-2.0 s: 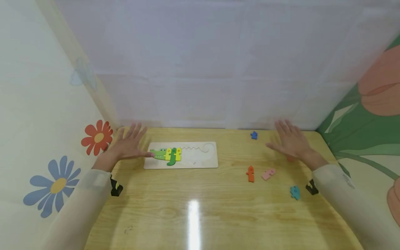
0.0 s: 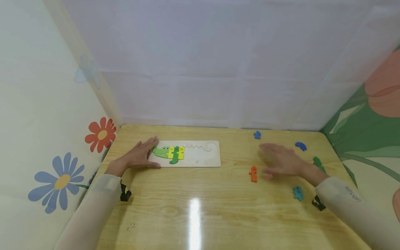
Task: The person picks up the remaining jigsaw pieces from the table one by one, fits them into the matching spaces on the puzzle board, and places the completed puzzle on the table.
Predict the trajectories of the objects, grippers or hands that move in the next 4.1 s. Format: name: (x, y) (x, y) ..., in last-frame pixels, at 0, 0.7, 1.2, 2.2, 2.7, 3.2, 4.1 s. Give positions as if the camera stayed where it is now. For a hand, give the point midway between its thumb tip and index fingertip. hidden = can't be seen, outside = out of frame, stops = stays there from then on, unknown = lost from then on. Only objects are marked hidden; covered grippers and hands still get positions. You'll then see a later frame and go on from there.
right hand: (254, 158) (250, 168) (247, 172) (246, 174) (246, 174) (246, 174) (242, 170)

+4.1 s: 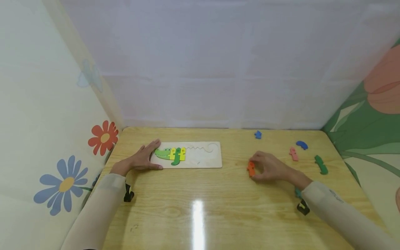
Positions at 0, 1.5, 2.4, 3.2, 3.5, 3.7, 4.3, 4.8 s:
orange puzzle piece: (251, 169) (240, 158) (231, 154) (222, 152) (220, 151) (218, 151) (212, 151) (208, 149)
right hand: (243, 170) (233, 160) (224, 155) (215, 153) (212, 152) (210, 152) (205, 151) (200, 151)

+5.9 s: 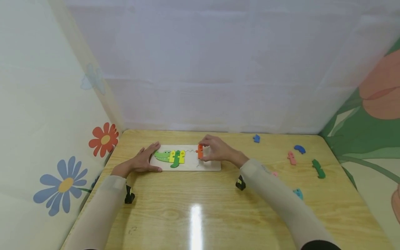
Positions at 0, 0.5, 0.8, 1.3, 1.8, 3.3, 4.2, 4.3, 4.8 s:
orange puzzle piece: (200, 151) (197, 153) (195, 153) (192, 154) (191, 154) (187, 156) stops
right hand: (192, 153) (189, 155) (188, 154) (184, 155) (182, 154) (179, 157) stops

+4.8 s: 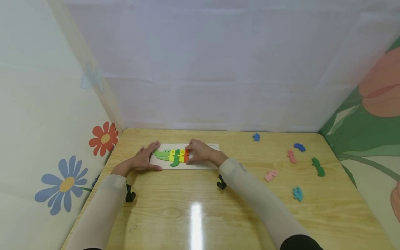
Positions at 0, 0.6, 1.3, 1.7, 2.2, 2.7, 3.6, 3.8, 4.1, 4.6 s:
right hand: (178, 156) (179, 156) (179, 156) (181, 155) (184, 155) (187, 156) (195, 158) (198, 158) (202, 159) (208, 161)

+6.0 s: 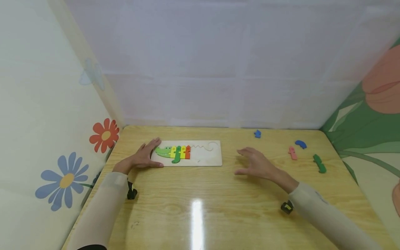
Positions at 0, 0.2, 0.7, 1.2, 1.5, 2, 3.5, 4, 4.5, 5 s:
right hand: (230, 162) (234, 162) (244, 164) (251, 166) (255, 166) (263, 169) stops

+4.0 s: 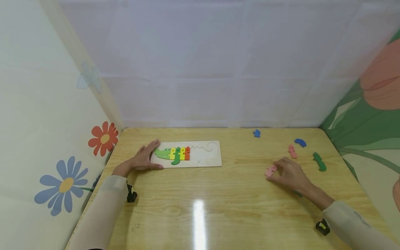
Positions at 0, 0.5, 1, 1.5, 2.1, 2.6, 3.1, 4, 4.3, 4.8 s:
light pink puzzle piece: (271, 171) (270, 171) (269, 170) (269, 170) (268, 166) (266, 164) (264, 160) (258, 153) (255, 152) (249, 149)
right hand: (264, 171) (263, 171) (262, 171) (262, 170) (261, 166) (258, 164) (257, 160) (251, 153) (248, 151) (242, 150)

